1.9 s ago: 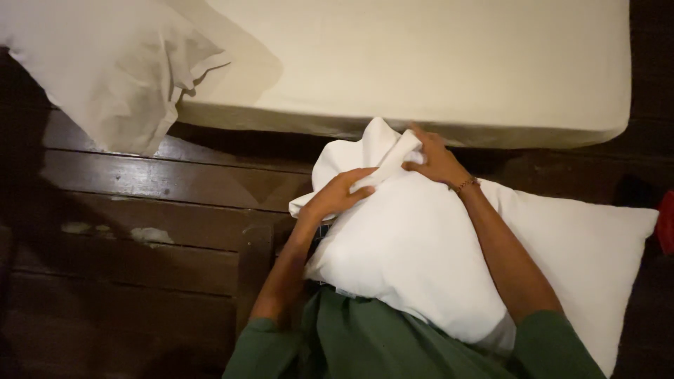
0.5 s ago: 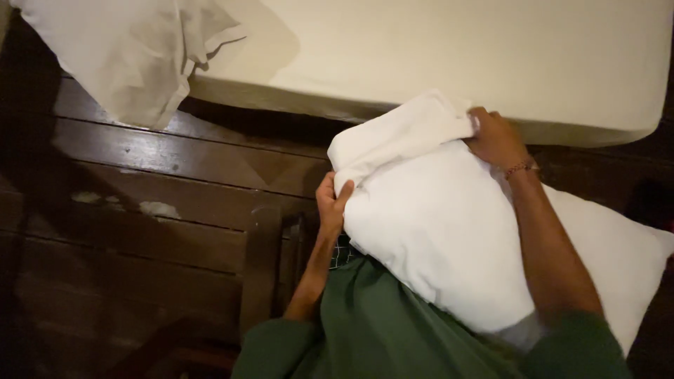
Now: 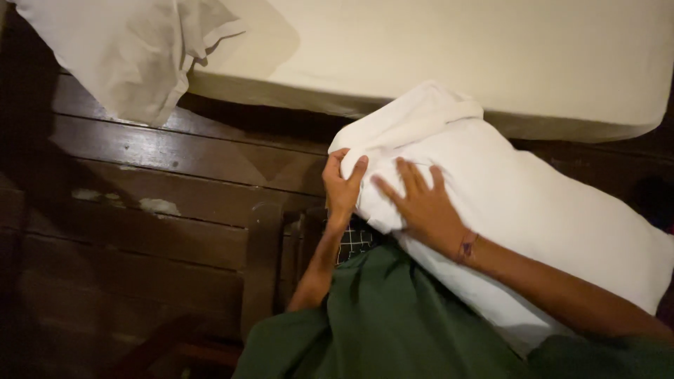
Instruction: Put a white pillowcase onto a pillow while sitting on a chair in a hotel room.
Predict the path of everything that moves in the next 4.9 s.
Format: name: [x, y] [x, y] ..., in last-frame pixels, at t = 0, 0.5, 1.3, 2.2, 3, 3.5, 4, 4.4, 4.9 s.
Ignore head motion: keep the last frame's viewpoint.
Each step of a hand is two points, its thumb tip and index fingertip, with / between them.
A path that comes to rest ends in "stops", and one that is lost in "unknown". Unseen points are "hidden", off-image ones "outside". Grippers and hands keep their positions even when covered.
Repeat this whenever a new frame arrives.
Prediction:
white pillow: [495, 221] [511, 225] [500, 215] [488, 208] [490, 213] [500, 212] [495, 222] [494, 226] [486, 225]
white pillowcase: [405, 121] [399, 116] [390, 120] [382, 128] [378, 142] [388, 141] [397, 152] [401, 152] [398, 145]
left hand: [365, 158]/[352, 151] [354, 183]/[334, 142] [387, 189]/[373, 161] [383, 191]/[392, 172] [386, 225]/[391, 187] [414, 178]/[402, 166] [408, 195]/[409, 184] [414, 200]/[409, 184] [446, 166]/[429, 150]
right hand: [408, 228]/[375, 177] [446, 182]/[435, 145] [442, 167]/[453, 138] [384, 180]/[387, 168] [426, 232]/[407, 207] [410, 215]/[423, 200] [409, 225]/[418, 210] [490, 181]/[481, 150] [459, 203]/[450, 170]

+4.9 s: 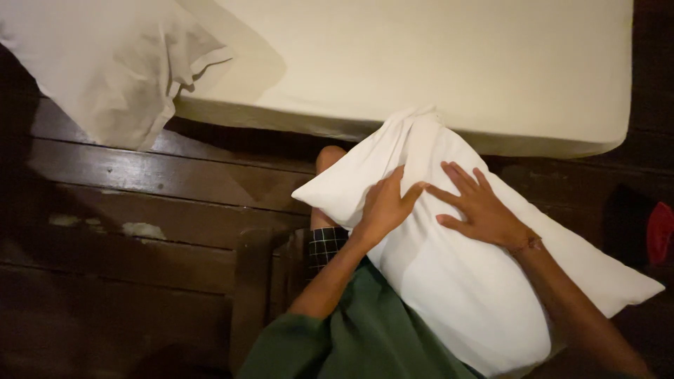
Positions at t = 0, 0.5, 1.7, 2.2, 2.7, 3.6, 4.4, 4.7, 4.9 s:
white pillow: [463, 242] [463, 237] [436, 223] [428, 223] [429, 229] [413, 225] [418, 229] stops
white pillowcase: [377, 166] [377, 174] [354, 131] [351, 125] [349, 129] [343, 146] [360, 148] stops
left hand: [423, 186]/[407, 170] [434, 217]/[426, 194] [352, 176]/[346, 165] [347, 152]/[337, 141] [344, 164]/[325, 151] [339, 193]/[328, 202] [365, 205]/[370, 182] [362, 196]/[354, 181] [365, 193]/[357, 182]
right hand: [438, 221]/[428, 190] [465, 173]/[466, 154] [396, 214]/[391, 185] [375, 204]/[348, 168] [370, 205]/[347, 181] [347, 212]/[340, 191] [367, 211]/[367, 198] [368, 209]/[359, 194] [391, 215]/[376, 190]

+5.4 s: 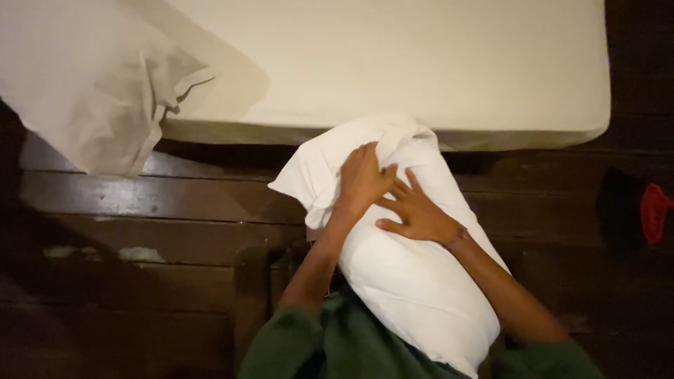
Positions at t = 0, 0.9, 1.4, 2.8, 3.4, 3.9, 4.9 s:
white pillow: [411, 237] [426, 246] [460, 216] [406, 217] [426, 199] [419, 197] [413, 190]
white pillowcase: [342, 158] [356, 164] [423, 101] [357, 130] [398, 94] [401, 109] [401, 109]
left hand: [393, 171]/[378, 149] [418, 191]/[412, 170] [409, 179]/[398, 158] [370, 192]/[346, 175] [366, 185]/[358, 154] [351, 170]/[344, 161] [384, 158]/[387, 143]
right hand: [377, 229]/[372, 205] [450, 208]/[449, 206] [464, 225]/[469, 164] [426, 189]/[436, 187] [417, 181]/[435, 196] [371, 214]/[363, 190] [391, 215]/[390, 181]

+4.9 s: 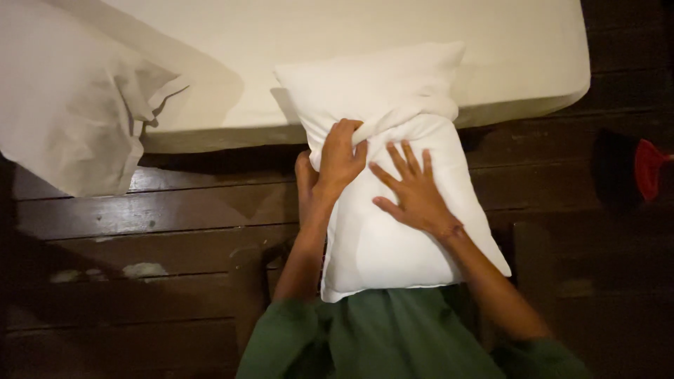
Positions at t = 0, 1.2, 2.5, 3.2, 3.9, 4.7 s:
white pillowcase: [374, 93] [384, 101] [388, 107] [394, 108] [396, 122] [400, 101]
left hand: [362, 145]/[364, 129] [450, 129]/[458, 124] [340, 177]/[330, 155] [344, 161]/[348, 173] [333, 177]/[331, 165] [326, 154]/[314, 151]
right hand: [374, 201]/[371, 166] [427, 186]/[433, 154] [462, 153]/[459, 130] [463, 157]/[463, 148] [467, 191]/[476, 171] [478, 146]/[499, 146]

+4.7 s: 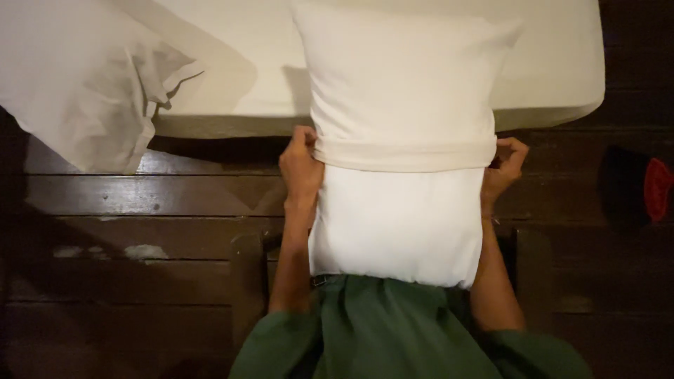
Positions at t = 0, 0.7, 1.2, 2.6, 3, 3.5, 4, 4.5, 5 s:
white pillow: [402, 163] [401, 166] [457, 162] [385, 175] [374, 184] [364, 185] [384, 175] stops
white pillowcase: [402, 93] [401, 102] [456, 56] [358, 82] [348, 96] [349, 100] [385, 92] [388, 97] [389, 101]
left hand: [326, 144]/[313, 140] [367, 170]/[351, 138] [385, 171]/[370, 139] [335, 155]/[343, 149] [326, 171]/[329, 165] [303, 171]/[298, 145] [313, 161]/[310, 141] [311, 143]/[318, 136] [334, 154]/[331, 145]
right hand: [479, 141]/[501, 143] [447, 157]/[459, 145] [512, 82]/[526, 99] [433, 125]/[439, 119] [436, 125]/[440, 132] [423, 145]/[428, 129] [463, 138]/[473, 162] [467, 151]/[458, 139] [460, 165]/[464, 143]

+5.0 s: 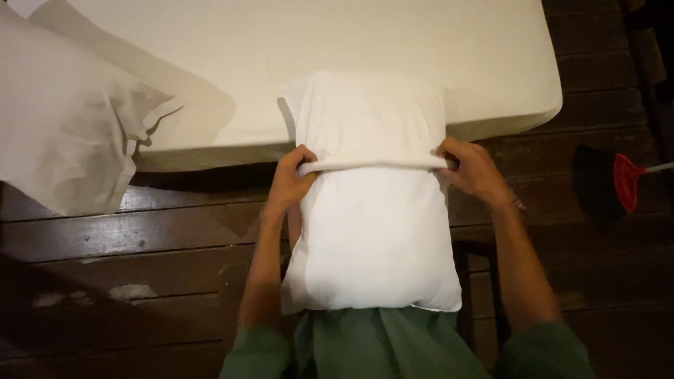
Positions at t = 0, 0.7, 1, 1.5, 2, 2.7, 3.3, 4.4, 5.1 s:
white pillow: [373, 189] [366, 197] [369, 197] [369, 196] [375, 190] [436, 177] [403, 186] [374, 192] [377, 189]
white pillowcase: [369, 121] [357, 133] [359, 134] [359, 130] [366, 124] [438, 86] [401, 103] [364, 120] [369, 121]
left hand: [320, 173]/[316, 165] [305, 191]/[305, 197] [303, 190]/[298, 190] [347, 187]/[353, 165] [353, 164]/[360, 147] [375, 179]/[367, 145] [369, 177]/[363, 147] [348, 198]/[334, 190] [331, 191]/[324, 159]
right hand: [440, 177]/[442, 157] [432, 180]/[436, 170] [432, 178]/[437, 177] [438, 197]/[431, 178] [437, 181]/[445, 182] [439, 137]/[467, 147] [421, 177]/[424, 162] [427, 187]/[431, 174] [441, 168]/[454, 184]

